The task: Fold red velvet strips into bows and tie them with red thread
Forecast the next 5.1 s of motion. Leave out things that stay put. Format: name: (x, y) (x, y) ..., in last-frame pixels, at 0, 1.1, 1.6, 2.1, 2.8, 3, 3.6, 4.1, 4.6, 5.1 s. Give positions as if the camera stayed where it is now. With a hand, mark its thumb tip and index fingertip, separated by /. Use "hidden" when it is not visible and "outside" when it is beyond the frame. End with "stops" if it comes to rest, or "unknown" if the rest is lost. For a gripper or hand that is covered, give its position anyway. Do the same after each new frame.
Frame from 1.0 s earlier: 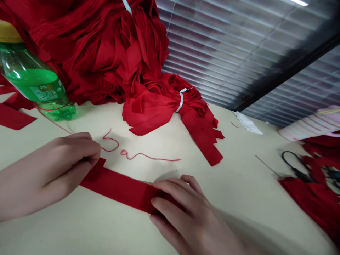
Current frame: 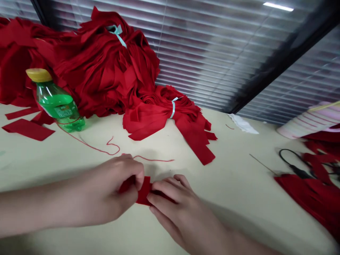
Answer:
red velvet strip: (146, 192) (151, 196) (151, 194) (152, 193) (153, 192) (152, 191) (152, 191) (153, 192) (146, 191) (152, 194)
left hand: (130, 188)/(133, 196) (136, 192)/(146, 204) (145, 202)/(149, 205) (146, 200)/(143, 208) (145, 199)/(151, 204) (145, 199)/(149, 204) (138, 198)/(143, 210) (131, 194)/(138, 209) (144, 225)/(153, 212) (141, 226)/(150, 210)
right hand: (154, 202)/(152, 206) (163, 200)/(155, 205) (161, 198)/(152, 203) (160, 199)/(151, 204) (160, 200)/(157, 204) (158, 201)/(156, 202) (160, 201)/(155, 207) (202, 170)/(196, 170) (182, 197)/(174, 205) (198, 198)/(190, 201)

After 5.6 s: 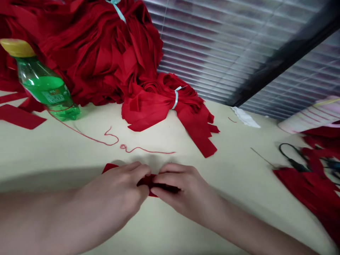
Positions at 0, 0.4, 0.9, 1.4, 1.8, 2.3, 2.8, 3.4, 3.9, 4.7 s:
left hand: (145, 190)/(156, 197) (146, 181)/(144, 193) (142, 180)/(141, 192) (140, 181)/(142, 190) (135, 179)/(141, 188) (139, 176)/(143, 187) (147, 177)/(146, 189) (143, 178)/(146, 187) (146, 175)/(143, 189) (149, 186)/(149, 192)
right hand: (153, 187)/(150, 190) (152, 186)/(150, 190) (153, 186)/(153, 194) (156, 185)/(155, 194) (157, 184)/(156, 190) (157, 183)/(157, 190) (157, 182)/(156, 189) (161, 187)/(156, 195) (162, 186)/(153, 187) (157, 187)/(154, 198)

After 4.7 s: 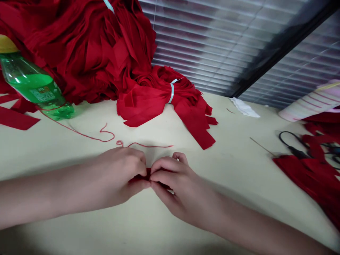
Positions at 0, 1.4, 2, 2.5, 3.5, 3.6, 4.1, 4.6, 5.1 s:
red velvet strip: (148, 174) (147, 182) (147, 183) (144, 182) (147, 181) (147, 181) (147, 180) (148, 179) (146, 177)
left hand: (146, 180)/(147, 186) (147, 173)/(143, 183) (151, 173)/(143, 183) (146, 172)/(139, 184) (147, 177)/(144, 182) (145, 178)/(142, 183) (144, 175)/(140, 181) (134, 172)/(138, 181) (144, 173)/(141, 180)
right hand: (155, 181)/(152, 191) (156, 179)/(155, 185) (154, 176)/(153, 186) (147, 184)/(144, 188) (152, 176)/(152, 184) (153, 175)/(152, 182) (151, 177)/(151, 181) (160, 182)/(154, 189) (158, 179)/(150, 178)

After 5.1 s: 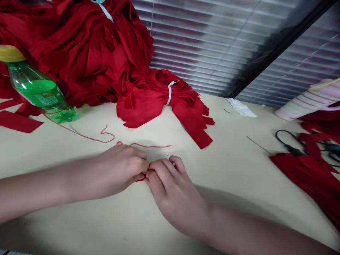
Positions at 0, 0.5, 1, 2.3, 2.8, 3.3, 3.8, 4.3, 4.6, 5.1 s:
red velvet strip: (145, 176) (145, 175) (149, 173) (148, 171) (145, 172) (146, 176) (166, 182) (158, 187) (152, 177) (149, 173)
left hand: (143, 172)/(140, 179) (144, 173)/(141, 180) (141, 170)/(142, 179) (133, 169)/(142, 174) (140, 168)/(143, 177) (136, 178)/(135, 181) (150, 186)/(154, 197) (142, 177)/(144, 191) (150, 170)/(144, 183) (142, 165)/(140, 179)
right hand: (156, 177)/(149, 177) (154, 175)/(152, 183) (155, 164)/(153, 171) (149, 173)/(150, 177) (151, 174)/(151, 178) (151, 180)/(152, 183) (159, 179)/(162, 184) (159, 187)/(162, 193) (154, 173)/(154, 178) (166, 170)/(160, 177)

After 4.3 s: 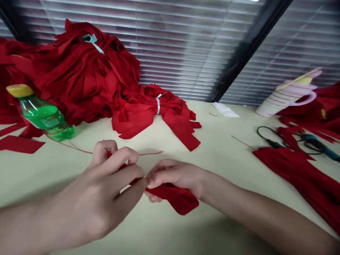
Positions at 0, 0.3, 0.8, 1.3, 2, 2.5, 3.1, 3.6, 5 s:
red velvet strip: (148, 188) (144, 180) (142, 178) (144, 176) (135, 173) (96, 138) (102, 136) (95, 139) (101, 146)
short red thread: (146, 154) (146, 154) (146, 154) (146, 154) (146, 154) (123, 157) (120, 162) stops
left hand: (134, 179)/(137, 193) (141, 174)/(137, 186) (135, 171)/(134, 184) (140, 174)/(139, 184) (129, 170)/(129, 180) (93, 139)/(93, 143) (97, 139)/(99, 144) (97, 137)/(95, 138) (100, 146)/(106, 148)
right hand: (149, 187)/(153, 193) (145, 177)/(147, 181) (157, 174)/(153, 181) (155, 169)/(157, 179) (144, 175)/(142, 166) (119, 158)/(118, 156) (97, 126)/(103, 136) (98, 134)/(100, 139) (111, 138)/(112, 142)

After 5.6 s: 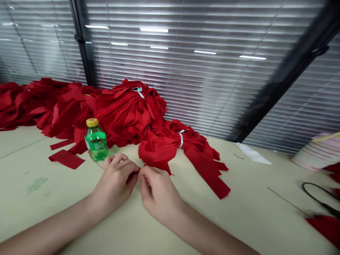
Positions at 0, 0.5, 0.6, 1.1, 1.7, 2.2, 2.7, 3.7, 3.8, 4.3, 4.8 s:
red velvet strip: (144, 169) (134, 160) (137, 164) (143, 182) (135, 164) (145, 189) (133, 178) (140, 168) (140, 168) (139, 173) (140, 192)
short red thread: (143, 183) (138, 175) (138, 174) (144, 179) (138, 172) (145, 181) (144, 178) (141, 172) (141, 172) (140, 174) (140, 189)
left hand: (135, 171)/(139, 176) (137, 159)/(136, 162) (139, 164)/(140, 165) (137, 179)/(141, 186) (139, 165)/(136, 165) (142, 187)/(146, 191) (137, 176)/(138, 179) (142, 168)/(141, 167) (142, 167)/(140, 167) (141, 174)/(143, 176) (137, 189)/(139, 195)
right hand: (145, 180)/(142, 185) (143, 174)/(140, 178) (143, 174)/(141, 178) (151, 180)/(146, 186) (141, 174)/(137, 182) (147, 179)/(148, 184) (143, 179)/(142, 183) (145, 176)/(145, 181) (145, 176)/(144, 182) (142, 175)/(146, 179) (145, 189)/(145, 192)

